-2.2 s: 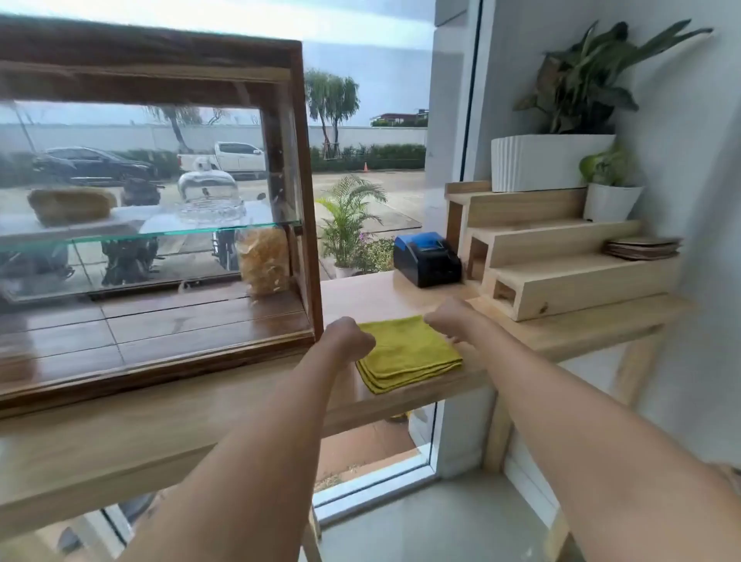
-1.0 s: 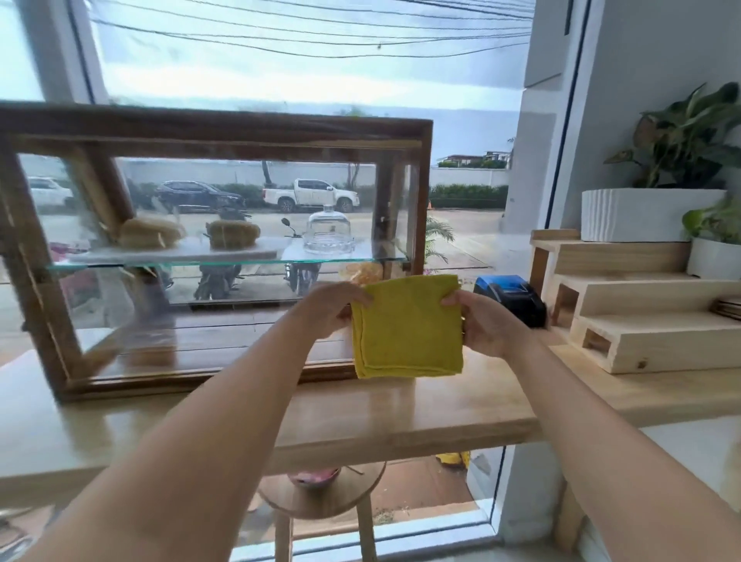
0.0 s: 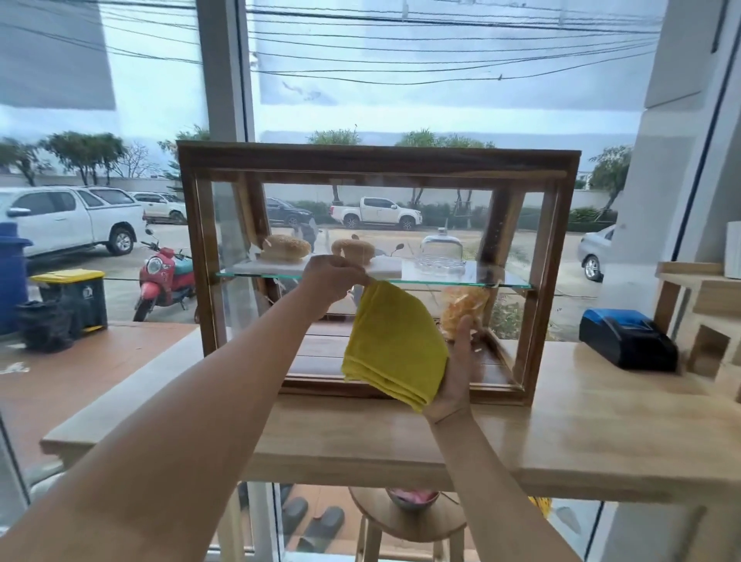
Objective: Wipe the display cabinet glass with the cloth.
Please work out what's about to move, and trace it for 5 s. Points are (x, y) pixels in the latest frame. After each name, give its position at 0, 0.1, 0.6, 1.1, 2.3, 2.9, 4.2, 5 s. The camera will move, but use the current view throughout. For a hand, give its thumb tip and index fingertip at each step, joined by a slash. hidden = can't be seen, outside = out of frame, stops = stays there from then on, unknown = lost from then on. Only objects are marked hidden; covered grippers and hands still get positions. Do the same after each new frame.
yellow cloth: (396, 344) (389, 333) (374, 230) (303, 262) (286, 320) (251, 228) (321, 216) (265, 209)
left hand: (372, 276)/(365, 272) (327, 256)/(318, 259) (208, 298)/(204, 261) (212, 291)/(212, 255) (213, 294)/(206, 256) stops
right hand: (461, 312)/(397, 313) (436, 298)/(388, 302) (332, 226)/(363, 195) (270, 268)/(258, 235) (268, 324)/(255, 293) (216, 231)/(211, 202) (297, 229)/(278, 201) (238, 229)/(230, 200)

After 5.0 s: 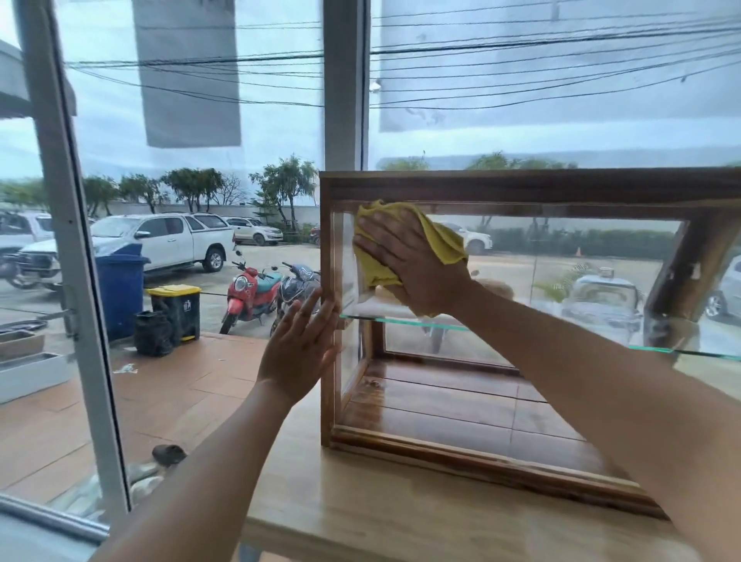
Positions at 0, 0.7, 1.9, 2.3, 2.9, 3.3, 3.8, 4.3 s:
yellow cloth: (405, 247) (457, 407) outside (733, 401) (715, 389) (583, 443) outside (677, 262)
left hand: (335, 340)/(329, 301) (333, 338)/(331, 299) (537, 349)/(538, 284) (532, 349)/(540, 286) (535, 349)/(536, 286) (541, 351)/(539, 283) (537, 354)/(519, 285) (537, 352)/(516, 284)
right hand: (376, 270)/(365, 235) (428, 420)/(416, 379) outside unknown

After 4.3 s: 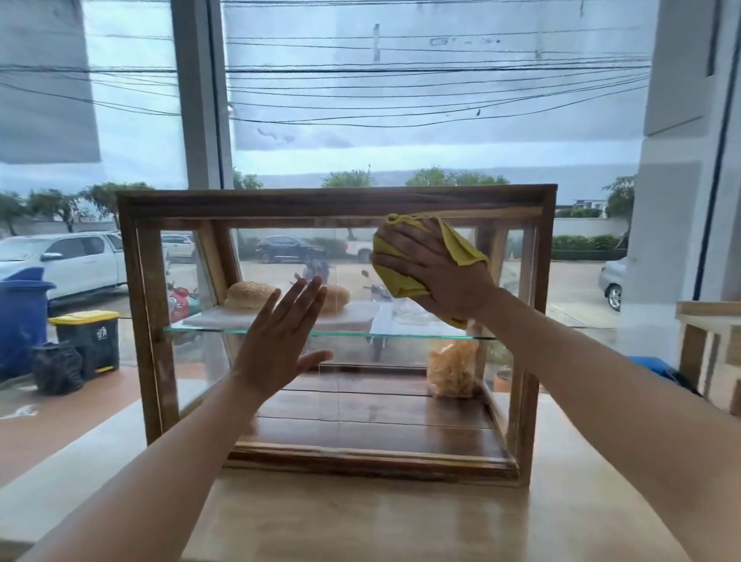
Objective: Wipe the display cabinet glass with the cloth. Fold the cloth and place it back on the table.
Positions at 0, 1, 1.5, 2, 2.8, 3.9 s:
yellow cloth: (426, 263) (393, 281) (371, 373) (345, 355) (376, 475) (655, 532)
left hand: (331, 348)/(316, 289) (330, 348)/(317, 290) (277, 328)/(276, 278) (277, 329)/(277, 279) (288, 335)/(284, 291) (588, 487)/(590, 479)
right hand: (397, 278)/(378, 252) (364, 296)/(345, 272) (349, 388)/(328, 373) (323, 366)/(303, 342) (356, 428)/(362, 436) (695, 481)/(690, 475)

